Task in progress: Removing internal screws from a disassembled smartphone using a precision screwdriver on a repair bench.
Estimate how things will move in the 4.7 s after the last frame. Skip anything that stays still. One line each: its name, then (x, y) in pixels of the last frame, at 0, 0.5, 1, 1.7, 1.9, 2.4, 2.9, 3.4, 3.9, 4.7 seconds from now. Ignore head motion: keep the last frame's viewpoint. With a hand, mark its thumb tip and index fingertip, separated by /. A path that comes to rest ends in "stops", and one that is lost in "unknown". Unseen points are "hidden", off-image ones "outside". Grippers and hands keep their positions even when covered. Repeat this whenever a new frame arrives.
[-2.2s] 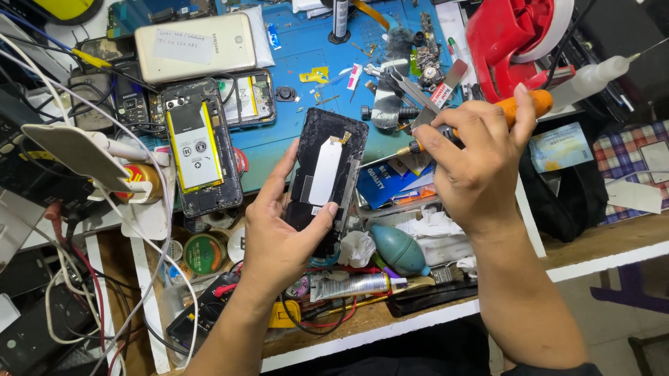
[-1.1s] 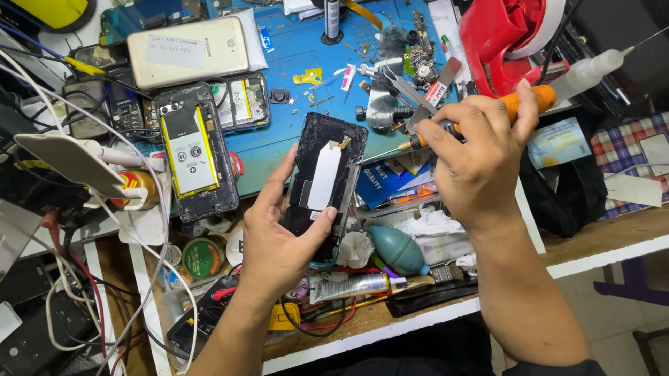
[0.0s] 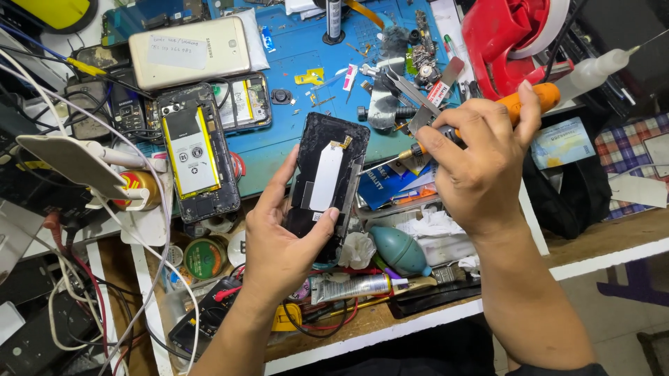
black phone back cover with white strip: (326, 182) (323, 179) (278, 162) (323, 186) (337, 192) (340, 195) (364, 208) (353, 227) (353, 254) (290, 158)
orange and black electric screwdriver: (478, 124) (464, 132) (431, 149) (403, 180) (401, 177) (400, 172) (441, 156) (417, 175) (407, 177) (401, 181)
left hand: (336, 212)/(296, 149) (332, 210)/(291, 147) (301, 189)/(264, 183) (328, 203)/(309, 181) (341, 211)/(323, 188) (335, 213)/(327, 185) (349, 230)/(344, 203) (358, 221)/(351, 183) (363, 222)/(359, 177) (305, 210)/(297, 164)
right hand: (460, 144)/(424, 137) (442, 145)/(410, 151) (446, 144)/(412, 121) (368, 191)/(369, 160) (364, 194)/(371, 160) (363, 192)/(374, 153) (407, 150)/(411, 131) (380, 173)/(380, 156) (371, 180)/(373, 164) (365, 181)/(370, 158)

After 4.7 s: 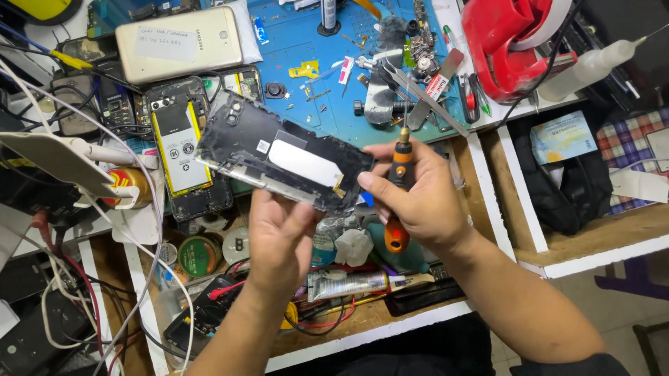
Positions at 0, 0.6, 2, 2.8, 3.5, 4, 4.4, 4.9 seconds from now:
black phone back cover with white strip: (286, 154) (273, 177) (300, 156) stops
orange and black electric screwdriver: (400, 178) (387, 183) (440, 152) (443, 152) (441, 152) (440, 153) (440, 152) (445, 151)
left hand: (302, 208)/(293, 159) (321, 203)/(311, 183) (334, 207)/(276, 140) (334, 207)/(277, 142) stops
right hand: (364, 177)/(368, 153) (357, 181)/(363, 150) (409, 148)/(382, 165) (410, 147)/(386, 165) (404, 148)/(384, 167) (393, 153)/(383, 168) (398, 152)/(383, 169) (429, 154)/(390, 165)

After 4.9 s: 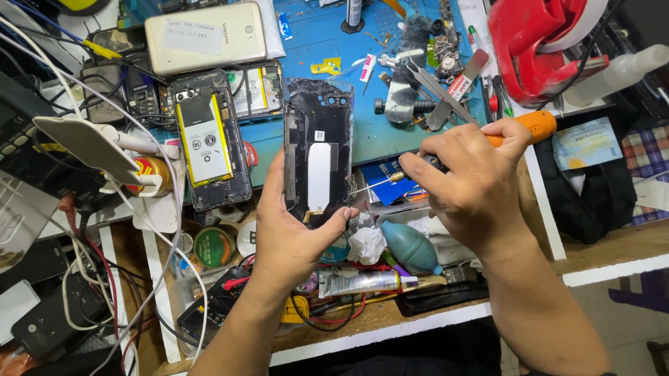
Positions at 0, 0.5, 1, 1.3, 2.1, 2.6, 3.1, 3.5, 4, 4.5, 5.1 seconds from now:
black phone back cover with white strip: (319, 150) (323, 152) (322, 151) (320, 150) (318, 150) (321, 151) (321, 151) (343, 159) (360, 171) (390, 206) (387, 205)
orange and black electric screwdriver: (467, 151) (468, 152) (466, 154) (464, 156) (458, 158) (466, 153) (463, 155) (506, 138) (468, 149) (486, 151) (484, 151)
left hand: (353, 204)/(301, 138) (357, 207)/(306, 140) (357, 205)/(304, 140) (356, 204)/(301, 139) (353, 205)/(302, 142) (355, 205)/(305, 141) (355, 205)/(304, 141) (370, 218)/(336, 152) (369, 212)/(355, 164) (383, 233)/(390, 199) (376, 231)/(380, 194)
right hand: (450, 154)/(409, 163) (440, 153)/(409, 165) (426, 151)/(406, 168) (420, 151)/(405, 170) (423, 149)/(402, 171) (438, 151)/(410, 166) (426, 152)/(405, 170) (502, 136)/(454, 114) (444, 138)/(458, 95) (431, 153)/(445, 119) (434, 150)/(443, 124)

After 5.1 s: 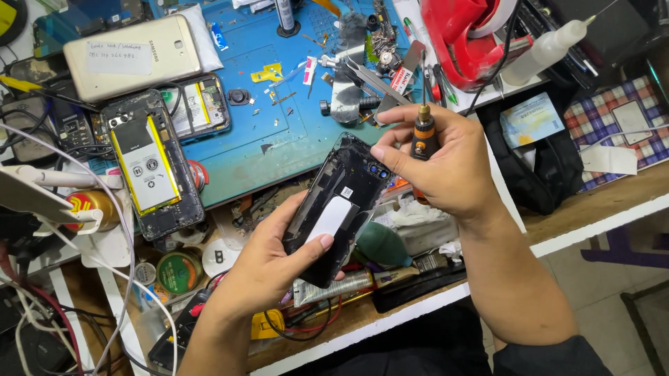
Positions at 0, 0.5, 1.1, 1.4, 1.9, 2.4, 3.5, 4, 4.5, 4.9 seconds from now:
black phone back cover with white strip: (338, 208) (309, 184) (207, 169) (205, 170) (209, 172) (200, 175) (198, 174) (211, 174) (198, 175) (199, 174)
orange and black electric screwdriver: (423, 142) (424, 140) (384, 185) (400, 179) (402, 180) (399, 185) (395, 186) (400, 182) (401, 180) (396, 185)
left hand: (329, 236)/(332, 197) (249, 222)/(250, 150) (275, 192)/(267, 179) (283, 200)/(262, 186) (279, 198)/(259, 182) (279, 195)/(260, 183) (274, 194)/(258, 183) (284, 199)/(272, 189) (266, 194)/(252, 183) (263, 194)/(252, 186)
right hand: (377, 147)/(381, 120) (382, 140)/(388, 122) (338, 177)/(343, 169) (361, 173)/(357, 173) (362, 174)/(360, 175) (356, 181)/(356, 182) (353, 183)/(349, 187) (359, 174)/(358, 180) (361, 172)/(359, 174) (354, 176)/(351, 180)

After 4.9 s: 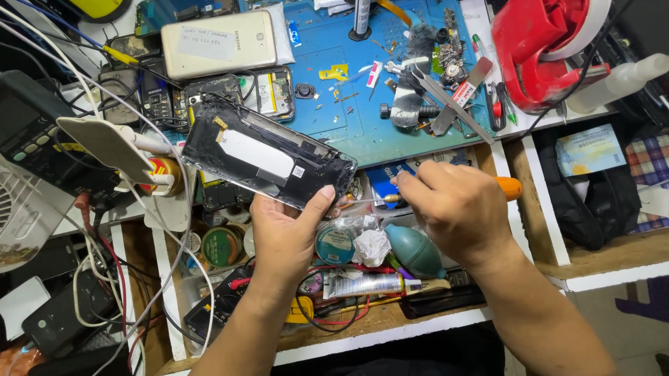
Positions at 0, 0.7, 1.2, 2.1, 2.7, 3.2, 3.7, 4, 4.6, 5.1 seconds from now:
black phone back cover with white strip: (269, 156) (266, 157) (266, 159) (271, 158) (272, 156) (277, 154) stops
left hand: (322, 183)/(312, 174) (331, 183)/(317, 170) (333, 184)/(320, 172) (322, 178)/(332, 166) (336, 197)/(327, 169) (338, 198)/(328, 164) (340, 199)/(329, 170) (340, 198)/(329, 171) (340, 199)/(330, 175) (337, 200)/(327, 178)
right hand: (407, 179)/(404, 182) (407, 185)/(399, 185) (403, 189)/(397, 189) (409, 185)/(402, 186) (421, 180)/(417, 182) (416, 177)/(414, 187) (411, 179)/(409, 187) (409, 181)/(406, 186) stops

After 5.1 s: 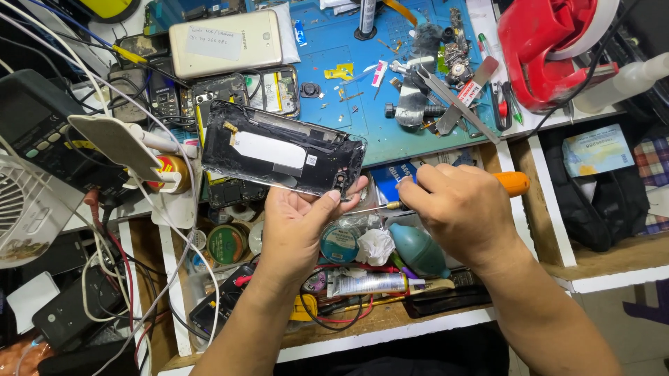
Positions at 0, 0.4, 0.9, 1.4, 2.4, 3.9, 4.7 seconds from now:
black phone back cover with white strip: (282, 151) (264, 158) (254, 184) (307, 132) (306, 133) (275, 144) (260, 185)
left hand: (341, 198)/(331, 176) (318, 186)/(319, 168) (328, 186)/(323, 160) (329, 188)/(326, 169) (331, 184)/(325, 159) (325, 183)/(306, 166) (338, 187)/(335, 165)
right hand: (410, 185)/(407, 188) (421, 181)/(416, 183) (418, 196)/(413, 198) (408, 186)/(406, 189) (409, 189)/(409, 192) (409, 187)/(410, 198) (415, 192)/(413, 202)

